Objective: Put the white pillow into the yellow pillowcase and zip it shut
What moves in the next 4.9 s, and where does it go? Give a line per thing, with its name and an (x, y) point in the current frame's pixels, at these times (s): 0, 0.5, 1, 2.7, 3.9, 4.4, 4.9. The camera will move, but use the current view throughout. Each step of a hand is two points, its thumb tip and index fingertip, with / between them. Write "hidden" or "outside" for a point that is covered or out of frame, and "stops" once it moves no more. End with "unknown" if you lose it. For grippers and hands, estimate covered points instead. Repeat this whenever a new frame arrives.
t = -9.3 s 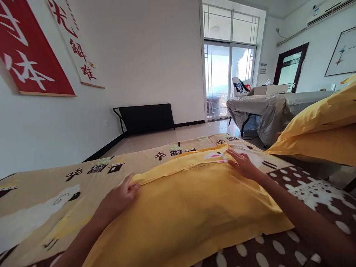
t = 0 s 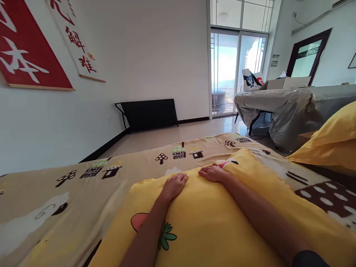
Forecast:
pillow in yellow pillowcase: (203, 222) (210, 216) (209, 219) (196, 189) (195, 189) (195, 191) (190, 191)
left hand: (187, 178)/(187, 176) (145, 189)/(145, 188) unknown
right hand: (202, 172)/(203, 175) (246, 165)/(244, 159) (234, 174)/(230, 167) (270, 139)/(267, 141) (243, 167)/(243, 168) (252, 171)/(249, 169) unknown

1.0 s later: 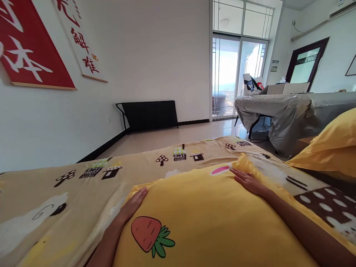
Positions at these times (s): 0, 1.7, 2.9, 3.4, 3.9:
pillow in yellow pillowcase: (209, 222) (198, 192) (195, 191) (195, 193) (191, 194)
right hand: (235, 178)/(230, 171) (271, 144)/(268, 146) (243, 170)/(243, 172) (252, 175)/(249, 173) unknown

